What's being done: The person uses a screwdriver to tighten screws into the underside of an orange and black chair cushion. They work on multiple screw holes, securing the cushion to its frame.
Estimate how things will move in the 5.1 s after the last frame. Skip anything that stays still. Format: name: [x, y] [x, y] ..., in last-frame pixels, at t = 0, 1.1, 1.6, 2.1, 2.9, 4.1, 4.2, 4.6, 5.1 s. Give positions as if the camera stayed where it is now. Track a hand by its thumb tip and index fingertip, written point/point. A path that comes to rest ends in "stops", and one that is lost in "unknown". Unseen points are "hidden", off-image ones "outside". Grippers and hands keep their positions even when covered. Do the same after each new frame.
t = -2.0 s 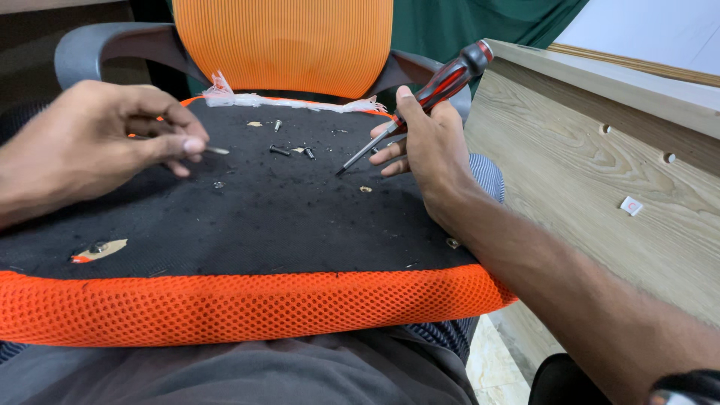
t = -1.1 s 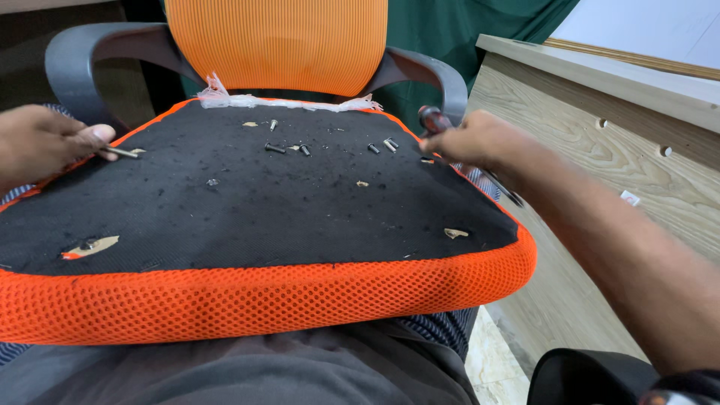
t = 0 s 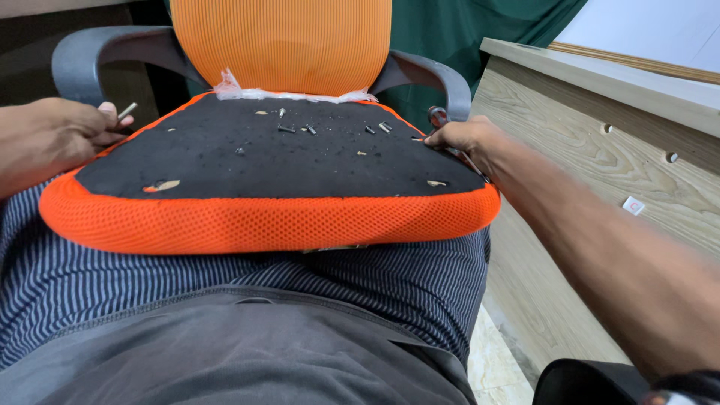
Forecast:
red and black screwdriver: [456, 143] [428, 82] [425, 84] [420, 81] [334, 73] [217, 72] [201, 65] [149, 45] [143, 45]
long silver screw: [127, 111] [217, 167] [204, 170] [181, 176] [168, 172] [164, 171] [164, 171] [167, 174] hidden
left hand: [96, 112]/[113, 130] [207, 168]/[214, 169] [200, 182]/[205, 178] [173, 164]/[183, 168] [160, 182]/[168, 174] [155, 182]/[160, 183] [153, 186]/[160, 182] [153, 187]/[159, 185] [150, 183]/[154, 182]
right hand: [428, 141]/[434, 146] [411, 74]/[412, 98] [409, 83]/[408, 95] [390, 104]/[399, 105] [308, 85]/[318, 88] [183, 72]/[203, 83] [170, 68]/[197, 79] [128, 65]/[162, 64] [122, 81]/[140, 105]

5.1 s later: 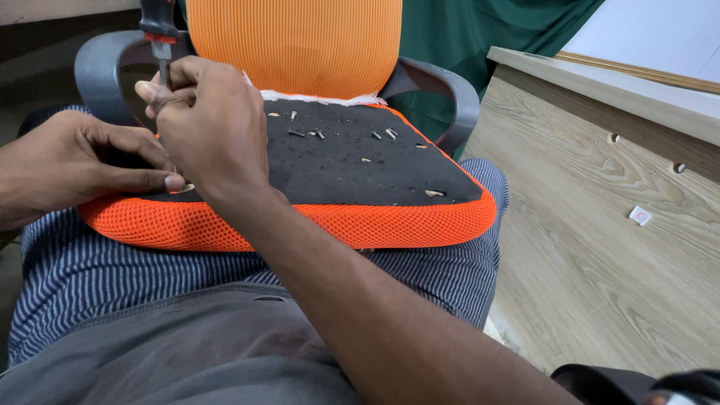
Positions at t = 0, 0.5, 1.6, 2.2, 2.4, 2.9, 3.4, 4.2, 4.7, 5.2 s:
red and black screwdriver: [161, 45] [146, 43] [175, 52] [255, 58] [289, 60] [362, 69] [374, 78] [338, 76] [352, 78] [356, 76]
long silver screw: hidden hidden [188, 178] [273, 181] [302, 179] [344, 181] [343, 184] hidden hidden hidden
orange and black seat cushion: [296, 169] [296, 169] [303, 171] [351, 166] [356, 160] [368, 159] stops
left hand: [162, 181]/[166, 180] [165, 165]/[171, 161] [186, 173]/[188, 171] [279, 179]/[279, 172] [309, 176]/[304, 174] [346, 178]/[342, 176] [343, 184]/[346, 185] [339, 189]/[352, 187] [338, 186]/[349, 185] [341, 170]/[352, 170]
right hand: [140, 79]/[156, 104] [124, 86]/[162, 105] [157, 90]/[168, 100] [250, 101]/[250, 103] [285, 103]/[284, 102] [343, 110]/[342, 115] [347, 112]/[350, 123] [339, 131]/[342, 126] [340, 134]/[348, 135] [338, 135]/[347, 117]

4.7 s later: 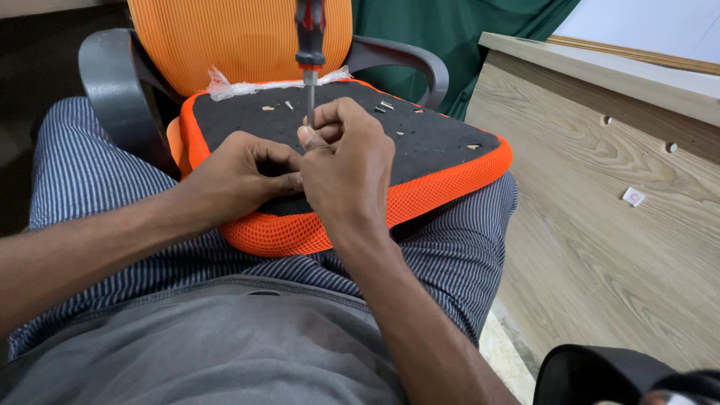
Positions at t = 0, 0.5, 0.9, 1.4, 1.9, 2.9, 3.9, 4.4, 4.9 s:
red and black screwdriver: [311, 70] [315, 67] [327, 73] [326, 70] [338, 74] [333, 77] [339, 68] [317, 66] [308, 63]
long silver screw: hidden hidden [312, 188] [322, 182] [333, 169] hidden [312, 183] [299, 196] [303, 191]
orange and black seat cushion: [330, 154] [330, 154] [330, 154] [334, 151] [319, 138] [321, 140] [334, 157] [323, 163] [324, 161]
left hand: [306, 181]/[318, 179] [308, 165]/[320, 164] [314, 174]/[324, 172] [325, 175]/[322, 169] [334, 164]/[334, 161] [335, 169]/[337, 159] [316, 175]/[319, 188] [299, 187]/[305, 202] [298, 187]/[289, 195]
right hand: [303, 127]/[311, 128] [301, 129]/[310, 110] [319, 87]/[309, 81] [317, 84]/[310, 83] [328, 90]/[326, 85] [324, 102]/[328, 100] [317, 105]/[318, 101] [293, 108]/[293, 110] [289, 110]/[289, 114]

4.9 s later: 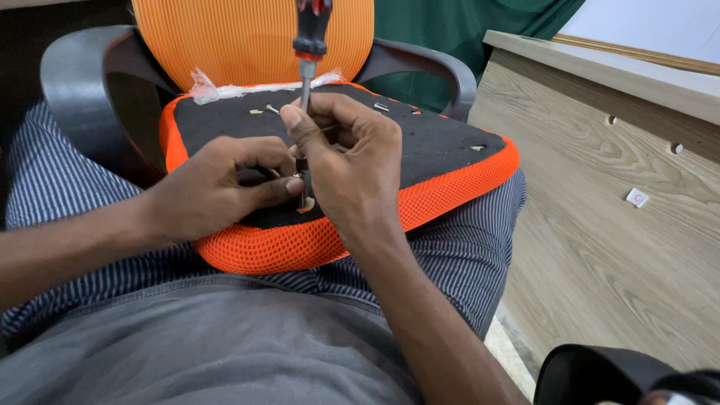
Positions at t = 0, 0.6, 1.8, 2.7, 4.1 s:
red and black screwdriver: [308, 63] [303, 59] [282, 57] [241, 54] [305, 68]
long silver screw: [303, 191] [299, 191] [259, 165] hidden [266, 171]
left hand: [297, 187]/[288, 195] [219, 161]/[197, 160] [236, 158]/[253, 152] [252, 164]/[268, 158] [258, 151]/[272, 150]
right hand: [289, 110]/[289, 114] [285, 107]/[284, 118] [257, 100]/[261, 111] [244, 104]/[244, 101] [273, 94]/[263, 91]

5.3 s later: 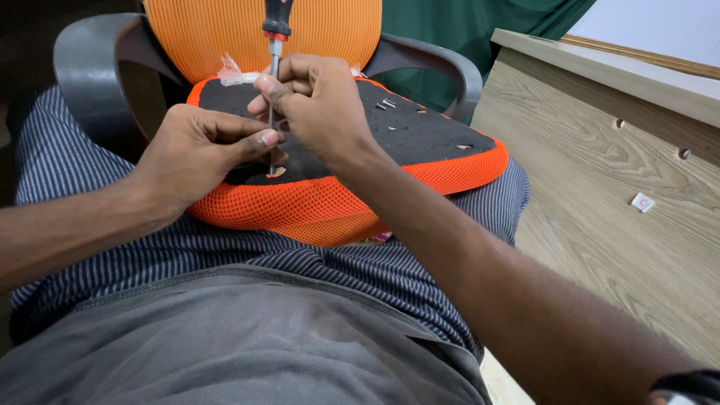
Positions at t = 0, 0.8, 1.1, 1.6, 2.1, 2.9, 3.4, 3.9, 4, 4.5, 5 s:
red and black screwdriver: [276, 43] [310, 56] [307, 51] [299, 48] [290, 44] [296, 47] [287, 45] [287, 47] [286, 47] [294, 45] [287, 47]
right hand: [260, 78]/[263, 97] [283, 96]/[279, 103] [296, 67]/[278, 74] [281, 74]/[277, 81] [275, 68]/[267, 68] [276, 80]/[277, 84] [273, 74]/[268, 72] [274, 75]/[265, 71] [268, 74]/[266, 73] [275, 78]/[271, 77] [270, 79]/[270, 77]

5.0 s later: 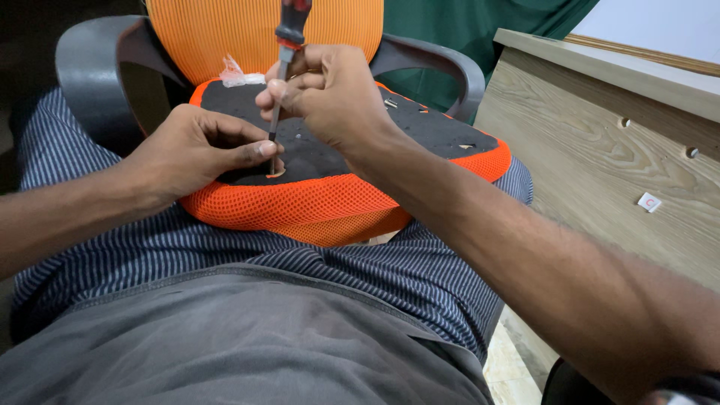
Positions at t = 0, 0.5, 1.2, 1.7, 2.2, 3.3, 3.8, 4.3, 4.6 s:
right hand: [270, 82]/[270, 80] [270, 86]/[264, 82] [270, 89]/[282, 91] [262, 93]/[270, 92] [272, 92]/[277, 95] [269, 90]/[276, 93] [274, 96]/[286, 98] [266, 94]/[279, 96] [270, 89]/[272, 88]

